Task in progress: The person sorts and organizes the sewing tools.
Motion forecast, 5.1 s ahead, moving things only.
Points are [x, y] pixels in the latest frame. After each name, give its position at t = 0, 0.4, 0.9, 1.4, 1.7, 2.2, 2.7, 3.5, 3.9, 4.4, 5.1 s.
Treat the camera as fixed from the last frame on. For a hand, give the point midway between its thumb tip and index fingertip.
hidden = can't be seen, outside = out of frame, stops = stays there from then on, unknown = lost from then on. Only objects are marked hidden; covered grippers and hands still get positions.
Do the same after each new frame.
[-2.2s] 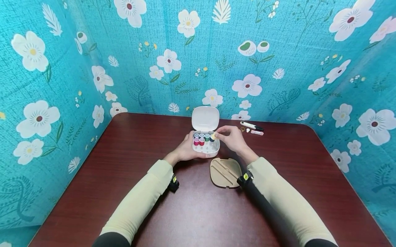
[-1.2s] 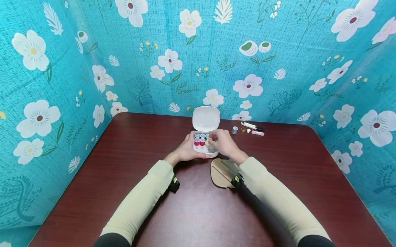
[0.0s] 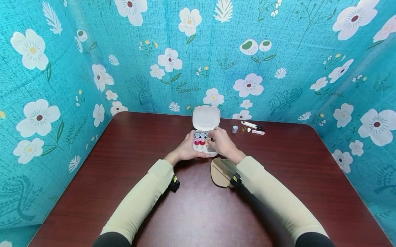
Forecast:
gray thread spool: [235, 129] [235, 129] [235, 129] [235, 129] [235, 129] [235, 129] [234, 130] [232, 134] [227, 136] [223, 135] [216, 137]
right hand: [211, 140] [212, 139] [219, 138] [231, 137] [237, 133] [240, 128] [238, 128] [236, 132] [232, 134] [228, 134] [220, 136]

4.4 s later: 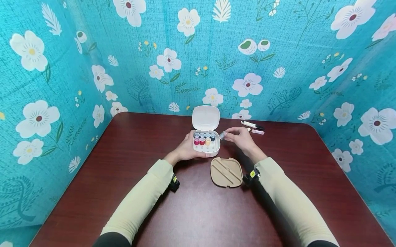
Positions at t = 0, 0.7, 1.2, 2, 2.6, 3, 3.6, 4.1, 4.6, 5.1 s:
gray thread spool: [222, 135] [215, 136] [213, 139] stops
right hand: [227, 133] [220, 136] [218, 136] [216, 139] [215, 140] [219, 140] [221, 155] [224, 166] stops

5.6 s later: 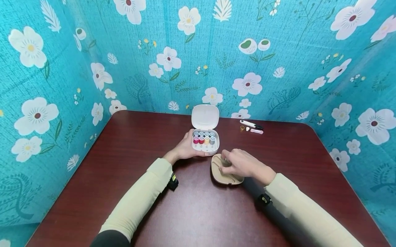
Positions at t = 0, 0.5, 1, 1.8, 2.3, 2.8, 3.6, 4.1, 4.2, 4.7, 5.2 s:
tan divider tray: [227, 169] [225, 161] [219, 151] [210, 137] [205, 136] [203, 138] [204, 139] stops
right hand: [226, 166] [225, 158] [220, 147] [213, 133] [208, 133] [205, 135] [205, 137] [205, 138] [205, 138] [207, 141] [212, 146]

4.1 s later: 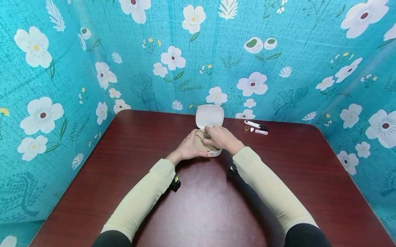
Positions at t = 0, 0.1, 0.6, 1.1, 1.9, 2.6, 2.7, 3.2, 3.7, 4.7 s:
right hand: [208, 138] [208, 138] [211, 142] [216, 147] [224, 145] [243, 136] [247, 134] [260, 133] [262, 133] [262, 136]

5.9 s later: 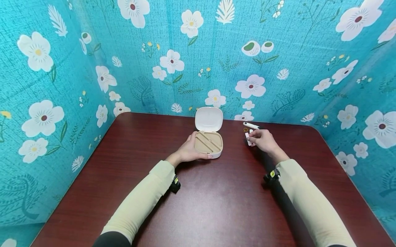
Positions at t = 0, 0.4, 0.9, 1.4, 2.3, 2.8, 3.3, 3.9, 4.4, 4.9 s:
pale pink needle case: [249, 139] [242, 138] [234, 137] [225, 136] [218, 135] [213, 134] stops
right hand: [252, 138] [245, 137] [237, 136] [229, 136] [220, 134] [216, 134] [215, 135] [217, 135] [220, 135] [221, 138]

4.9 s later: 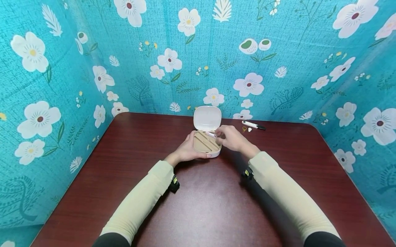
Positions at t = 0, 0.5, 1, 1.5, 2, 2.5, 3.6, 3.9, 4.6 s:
gold thimble ring: [244, 128] [244, 128] [244, 128] [244, 128] [244, 129] [241, 132] [225, 138] [223, 140] [216, 140]
right hand: [219, 137] [224, 137] [236, 133] [245, 127] [247, 127] [244, 131] [228, 137] [226, 139] [218, 140]

